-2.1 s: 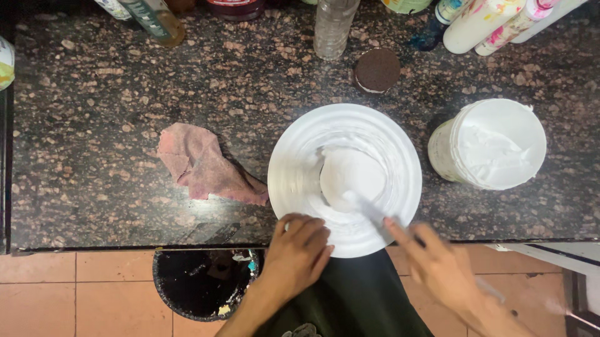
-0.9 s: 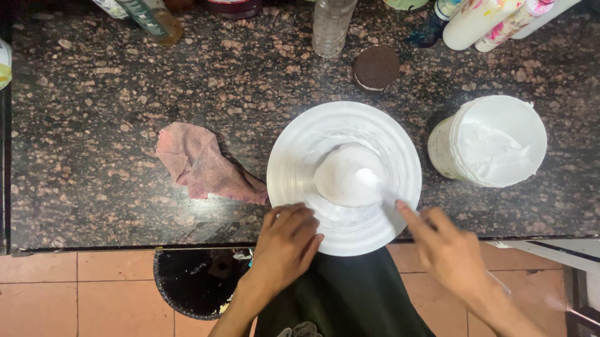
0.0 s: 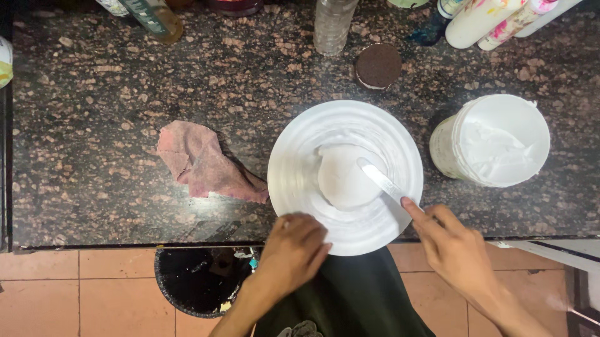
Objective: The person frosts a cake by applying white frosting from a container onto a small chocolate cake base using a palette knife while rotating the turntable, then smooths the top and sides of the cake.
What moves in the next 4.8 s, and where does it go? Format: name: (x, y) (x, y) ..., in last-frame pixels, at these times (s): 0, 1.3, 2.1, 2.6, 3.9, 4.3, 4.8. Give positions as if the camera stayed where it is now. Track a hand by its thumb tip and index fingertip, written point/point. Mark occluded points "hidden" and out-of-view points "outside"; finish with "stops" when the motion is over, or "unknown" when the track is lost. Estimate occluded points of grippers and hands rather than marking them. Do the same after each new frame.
metal palette knife: (396, 193) (387, 201) (384, 201) (384, 203) (527, 190) (557, 191) (523, 197)
white plastic frosting tub: (493, 140) (493, 140) (493, 140) (493, 140) (538, 142) outside (591, 157)
left hand: (324, 241)/(319, 232) (297, 221)/(290, 203) (304, 230)/(304, 213) (312, 246)/(316, 232) (475, 182)/(452, 169) (515, 181)/(503, 171) (506, 173)/(492, 166)
right hand: (425, 234)/(405, 200) (410, 233)/(397, 204) (408, 233)/(397, 205) (409, 237)/(395, 207) (544, 215)/(536, 193) (597, 216)/(581, 194) (540, 226)/(525, 203)

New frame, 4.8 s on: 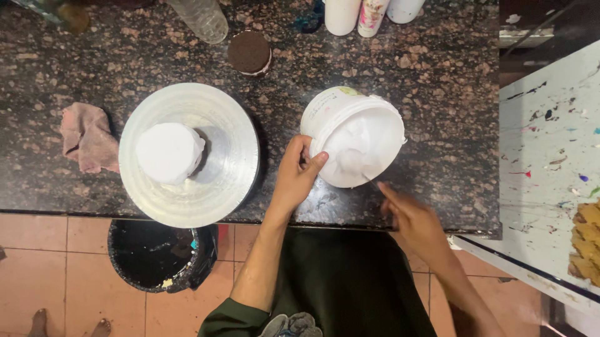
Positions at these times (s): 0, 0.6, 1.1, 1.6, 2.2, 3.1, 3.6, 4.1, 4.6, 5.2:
round silver cake turntable: (188, 155) (188, 155) (188, 155) (188, 155) (188, 155) (198, 152) (184, 142) (170, 144) (178, 142) (180, 140)
small white-frosted cake: (171, 153) (171, 153) (171, 153) (171, 153) (171, 153) (178, 152) (164, 144) (147, 145) (156, 143) (158, 140)
metal palette knife: (375, 183) (358, 202) (364, 189) (362, 192) (368, 198) (163, 106) (115, 137) (156, 135) (154, 154) (150, 151)
white plastic frosting tub: (353, 137) (355, 138) (363, 139) (359, 138) (317, 130) (55, 136) stops
left hand: (327, 156)/(318, 148) (322, 156)/(314, 153) (333, 163)/(323, 156) (333, 162)/(323, 154) (301, 155)/(304, 157) (159, 181)/(164, 175) (154, 171)/(157, 162) (143, 161)/(126, 140) (147, 156)/(133, 136) (150, 161)/(140, 140)
right hand: (389, 213)/(376, 189) (371, 217)/(357, 196) (395, 211)/(372, 187) (382, 217)/(366, 194) (382, 208)/(366, 193) (179, 84)/(156, 93) (93, 124)/(125, 115) (157, 130)/(157, 126) (153, 155)/(153, 140) (145, 144)/(148, 135)

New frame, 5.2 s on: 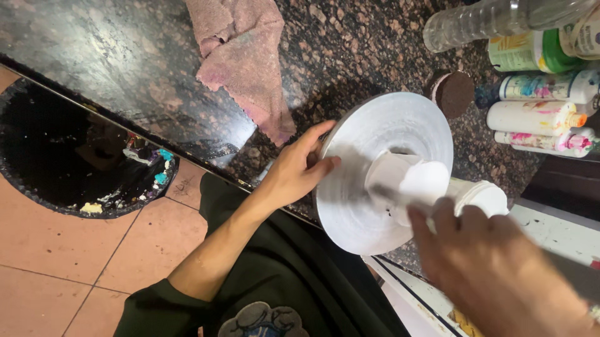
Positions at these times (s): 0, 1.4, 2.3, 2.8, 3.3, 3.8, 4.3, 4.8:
round silver cake turntable: (384, 173) (382, 172) (382, 172) (382, 173) (380, 168) (382, 177) (368, 194) (368, 194)
small white-frosted cake: (406, 185) (406, 185) (405, 186) (405, 189) (404, 183) (404, 187) (396, 210) (396, 210)
metal palette knife: (403, 199) (417, 183) (417, 179) (420, 190) (411, 182) (396, 248) (509, 241) (442, 299)
white plastic frosting tub: (478, 199) (478, 199) (478, 199) (478, 199) (478, 199) (478, 199) (478, 199) (465, 249)
left hand: (336, 163)/(330, 122) (331, 167)/(326, 131) (326, 181)/(322, 154) (325, 224)/(327, 200) (322, 192)/(321, 172) (323, 177)/(319, 161) (417, 288)/(427, 275) (424, 246)/(415, 235)
right hand: (456, 228)/(435, 198) (469, 209)/(442, 181) (459, 212)/(435, 180) (477, 217)/(434, 190) (467, 210)/(426, 178) (479, 293)/(434, 251) (512, 279)/(515, 250) (435, 326)/(447, 308)

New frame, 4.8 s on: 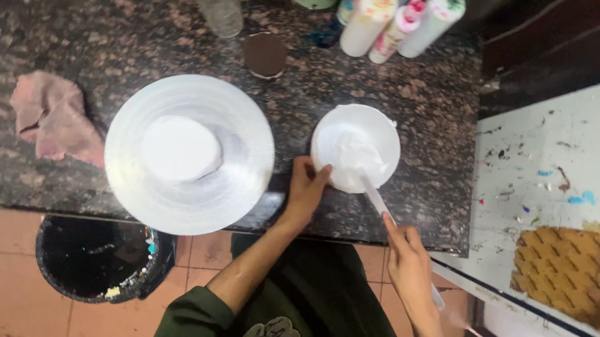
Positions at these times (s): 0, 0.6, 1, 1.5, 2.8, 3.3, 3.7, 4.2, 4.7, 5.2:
round silver cake turntable: (189, 154) (189, 154) (189, 154) (189, 154) (198, 141) (173, 141) (165, 128) (173, 123) (195, 124) (198, 125)
small white-frosted cake: (182, 149) (182, 149) (182, 149) (182, 149) (194, 136) (175, 135) (169, 120) (183, 118) (209, 119) (214, 120)
metal palette knife: (382, 209) (389, 229) (380, 220) (387, 215) (322, 129) (157, 93) (157, 124) (181, 94) (164, 107) (192, 80)
white plastic frosting tub: (355, 148) (403, 172) (401, 174) (394, 173) (319, 131) stops
left hand: (330, 170)/(320, 166) (375, 183)/(362, 172) (370, 185)/(359, 176) (361, 185)/(352, 178) (189, 215)/(194, 196) (158, 185)/(158, 181) (155, 164)/(155, 163) (165, 168)/(164, 166) (192, 196)/(200, 179) (202, 205)/(213, 193)
right hand: (394, 240)/(390, 214) (415, 248)/(397, 222) (397, 245)/(384, 219) (402, 248)/(397, 222) (352, 144)/(331, 124) (168, 47)/(156, 80) (165, 123)/(161, 106) (199, 88)/(195, 78) (177, 110)/(169, 105) (209, 54)/(200, 67)

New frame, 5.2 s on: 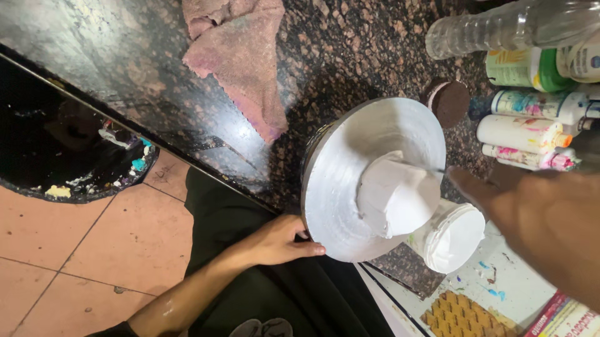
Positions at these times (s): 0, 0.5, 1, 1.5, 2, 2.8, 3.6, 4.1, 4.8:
round silver cake turntable: (375, 180) (378, 179) (377, 180) (376, 179) (376, 177) (347, 202) stops
small white-frosted cake: (398, 195) (403, 196) (403, 197) (399, 194) (398, 192) (376, 223) stops
metal palette knife: (436, 170) (410, 198) (421, 196) (433, 180) (429, 174) (481, 233) outside (377, 318) (374, 316)
white plastic frosting tub: (448, 236) (448, 236) (448, 236) (448, 236) (448, 236) (448, 236) (462, 319) (474, 330) (473, 331)
left hand: (322, 250)/(327, 234) (319, 194)/(318, 182) (322, 184)/(320, 174) (315, 240)/(325, 222) (316, 229)/(323, 216) (373, 282)/(375, 268) (423, 303)/(423, 289) (432, 311)/(434, 300) (423, 307)/(425, 293)
right hand: (511, 211)/(455, 172) (445, 237)/(429, 202) (496, 235)/(446, 198) (490, 227)/(448, 193) (506, 232)/(454, 189) (482, 270)/(484, 239) outside outside/(382, 316) (374, 333)/(378, 309)

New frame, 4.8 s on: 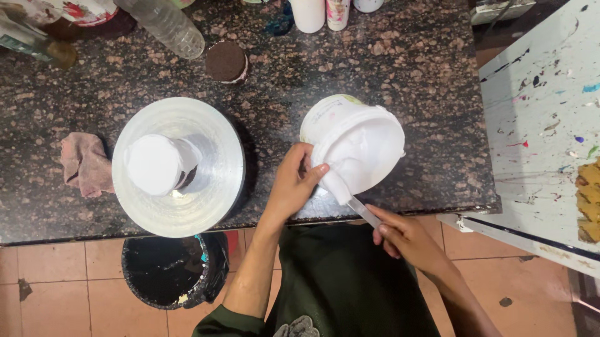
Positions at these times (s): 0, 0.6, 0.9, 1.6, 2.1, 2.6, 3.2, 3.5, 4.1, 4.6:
round silver cake turntable: (178, 167) (178, 167) (178, 167) (174, 153) (168, 150) (163, 147) (171, 144) (161, 146) (165, 144) (175, 143)
small white-frosted cake: (160, 165) (160, 165) (160, 165) (152, 151) (135, 153) (126, 147) (136, 146) (125, 147) (130, 145) (143, 146)
metal palette knife: (366, 213) (364, 214) (358, 208) (225, 93) (137, 126) (175, 145) (167, 101) (143, 156) (178, 137) (164, 143)
white plastic frosting tub: (353, 145) (347, 146) (308, 139) (231, 122) stops
left hand: (327, 169)/(316, 157) (330, 179)/(318, 168) (286, 163)/(286, 165) (182, 215)/(190, 198) (167, 192)/(171, 180) (163, 189)/(169, 176) (177, 205)/(187, 182) (160, 184)/(161, 176) (156, 174)/(167, 171) (165, 173)/(176, 173)
right hand: (381, 229)/(367, 205) (387, 234)/(366, 200) (372, 223)/(358, 205) (250, 79)/(225, 73) (123, 106)/(146, 121) (171, 139)/(179, 134) (162, 81)/(165, 85) (145, 167)/(139, 152) (172, 120)/(174, 117) (165, 143)/(162, 142)

